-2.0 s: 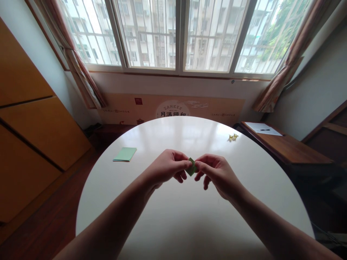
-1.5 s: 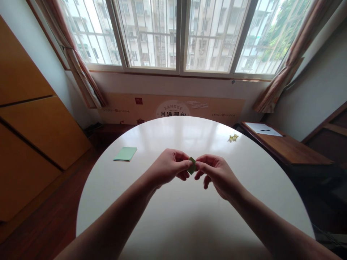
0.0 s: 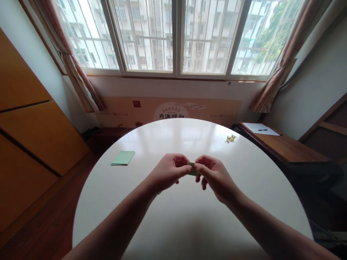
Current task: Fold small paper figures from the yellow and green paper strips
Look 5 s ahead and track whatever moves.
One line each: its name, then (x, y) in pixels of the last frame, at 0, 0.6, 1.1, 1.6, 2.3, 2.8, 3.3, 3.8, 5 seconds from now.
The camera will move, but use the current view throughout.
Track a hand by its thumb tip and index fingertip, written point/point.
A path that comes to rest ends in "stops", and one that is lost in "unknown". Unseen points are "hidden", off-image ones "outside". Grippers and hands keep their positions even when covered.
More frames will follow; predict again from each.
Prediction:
small folded green paper: (192, 169) (195, 172) (194, 167) (189, 161) (187, 164) (185, 162) (188, 173) (195, 160) (195, 164)
left hand: (193, 168)/(191, 171) (194, 168)/(194, 173) (192, 165)/(193, 170) (188, 159)/(188, 163) (187, 160)/(184, 164) (186, 159)/(183, 162) (190, 166)/(187, 164) (190, 162)/(192, 161) (195, 161)/(189, 162)
right hand: (193, 166)/(196, 170) (195, 170)/(197, 170) (195, 171)/(197, 171) (198, 171)/(198, 171) (191, 166)/(192, 174) (190, 175)/(192, 177) (188, 169)/(191, 172) (196, 158)/(196, 162) (194, 166)/(192, 168)

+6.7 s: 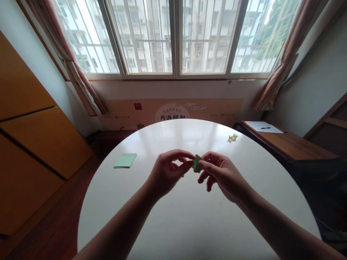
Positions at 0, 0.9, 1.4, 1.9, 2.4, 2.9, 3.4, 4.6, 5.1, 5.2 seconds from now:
small folded green paper: (197, 164) (192, 185) (193, 197) stops
left hand: (194, 162)/(194, 158) (180, 161)/(182, 164) (176, 196)/(197, 203) (182, 205)/(197, 205) (181, 207)/(196, 208) (182, 208)/(198, 212) (179, 207)/(197, 211) stops
right hand: (197, 162)/(198, 166) (194, 183)/(196, 180) (197, 193)/(196, 193) (200, 195)/(195, 196) (196, 201)/(193, 205) (197, 200)/(195, 203) (195, 199)/(193, 203) (196, 196)/(192, 194) (196, 196)/(190, 193) (195, 196)/(190, 193)

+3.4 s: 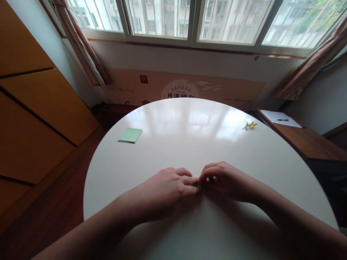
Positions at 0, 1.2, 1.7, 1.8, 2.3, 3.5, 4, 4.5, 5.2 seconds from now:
left hand: (187, 193)/(208, 199) (186, 191)/(207, 195) (188, 192)/(208, 197) (187, 191)/(207, 196) (190, 193)/(205, 195) (193, 194)/(208, 195) (194, 195)/(206, 193) stops
right hand: (204, 185)/(202, 189) (206, 183)/(202, 180) (205, 182)/(199, 178) (205, 182)/(198, 178) (210, 175)/(204, 173) (206, 180)/(204, 183) (209, 178)/(204, 181) (208, 180)/(206, 184) (209, 176)/(206, 180)

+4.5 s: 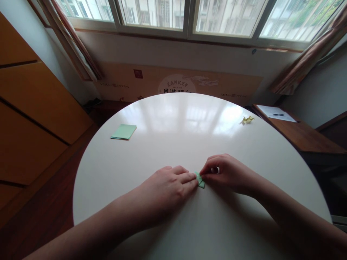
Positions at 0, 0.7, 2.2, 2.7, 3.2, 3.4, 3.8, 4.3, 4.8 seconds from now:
small folded green paper: (200, 181) (199, 179) (194, 182) (194, 186) (201, 162) (208, 144) (206, 146) (207, 151) (208, 154)
left hand: (191, 192)/(204, 190) (189, 193)/(203, 187) (189, 184)/(191, 185) (185, 176)/(186, 171) (197, 161)/(196, 164) (207, 144)/(203, 150) (208, 143)/(198, 151) (210, 150)/(199, 157) (208, 153)/(199, 161)
right hand: (205, 177)/(203, 180) (206, 172)/(203, 176) (198, 182)/(189, 175) (200, 183)/(194, 184) (204, 162)/(208, 162) (210, 142)/(211, 144) (211, 144)/(206, 149) (210, 148)/(215, 158) (210, 152)/(214, 160)

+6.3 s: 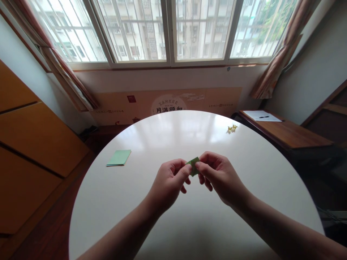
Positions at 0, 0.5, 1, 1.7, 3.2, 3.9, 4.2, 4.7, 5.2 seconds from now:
small folded green paper: (194, 166) (193, 166) (193, 168) (191, 167) (196, 160) (191, 168) (193, 175) (193, 176) (191, 160)
left hand: (193, 166)/(193, 176) (198, 172)/(195, 180) (196, 173)/(194, 182) (191, 171)/(189, 173) (182, 163)/(183, 163) (187, 172)/(185, 179) (190, 174)/(191, 180) (191, 176)/(190, 182) (190, 164)/(192, 171)
right hand: (194, 164)/(199, 172) (194, 165)/(202, 173) (192, 165)/(199, 172) (191, 165)/(193, 171) (198, 157)/(198, 161) (189, 172)/(191, 172) (195, 174)/(195, 177) (198, 173)/(199, 178) (190, 163)/(190, 167)

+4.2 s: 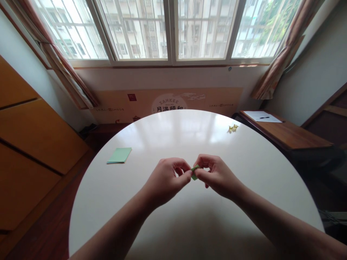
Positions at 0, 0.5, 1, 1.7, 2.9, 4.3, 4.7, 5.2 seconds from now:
small folded green paper: (195, 173) (195, 174) (193, 158) (190, 164) (193, 163) (189, 158) stops
left hand: (192, 172)/(192, 178) (193, 174)/(192, 180) (192, 162)/(194, 169) (191, 161)/(187, 170) (196, 172)/(193, 177) (190, 163)/(187, 171) stops
right hand: (196, 172)/(197, 175) (199, 171)/(200, 177) (192, 161)/(192, 165) (190, 165)/(192, 170) (193, 162)/(199, 169) (189, 166)/(190, 169) stops

